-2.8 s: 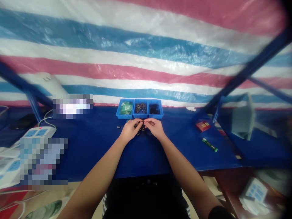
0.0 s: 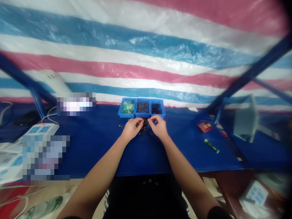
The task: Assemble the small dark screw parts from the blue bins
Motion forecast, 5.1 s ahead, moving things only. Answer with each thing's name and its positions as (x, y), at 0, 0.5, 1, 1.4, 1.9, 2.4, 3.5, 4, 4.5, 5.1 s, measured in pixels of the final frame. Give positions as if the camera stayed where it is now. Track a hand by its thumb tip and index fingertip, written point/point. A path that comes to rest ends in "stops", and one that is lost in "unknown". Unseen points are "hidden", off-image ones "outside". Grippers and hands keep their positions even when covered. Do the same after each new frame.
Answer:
right hand: (149, 118)/(149, 120) (148, 121)/(147, 119) (147, 123)/(146, 120) (147, 123)/(146, 121) (149, 121)/(147, 121) (148, 121)/(147, 119) (151, 123)/(148, 118) (151, 123)/(149, 120) (152, 124)/(150, 124) (149, 121)/(150, 120)

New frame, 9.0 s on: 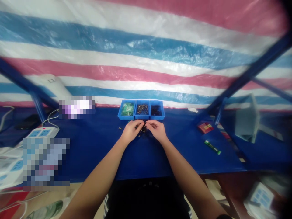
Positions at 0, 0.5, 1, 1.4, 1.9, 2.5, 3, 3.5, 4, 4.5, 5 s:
small dark screw part: (145, 123) (145, 123) (146, 122) (146, 122) (146, 122) (146, 123) (147, 123) (146, 122) (156, 116) hidden hidden
right hand: (147, 124)/(146, 122) (147, 125)/(146, 122) (147, 125)/(147, 122) (148, 124)/(147, 122) (148, 124)/(147, 122) (147, 124)/(147, 122) (147, 124)/(147, 124) (149, 123)/(148, 123) (158, 117)/(157, 116) (152, 122)/(150, 121) (151, 125)/(149, 123)

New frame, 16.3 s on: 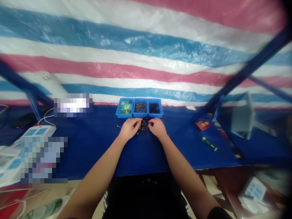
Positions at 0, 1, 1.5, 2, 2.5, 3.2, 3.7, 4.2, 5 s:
small dark screw part: hidden (150, 122) (144, 122) stops
right hand: (150, 124)/(148, 124) (152, 122)/(150, 122) (145, 124)/(144, 119) stops

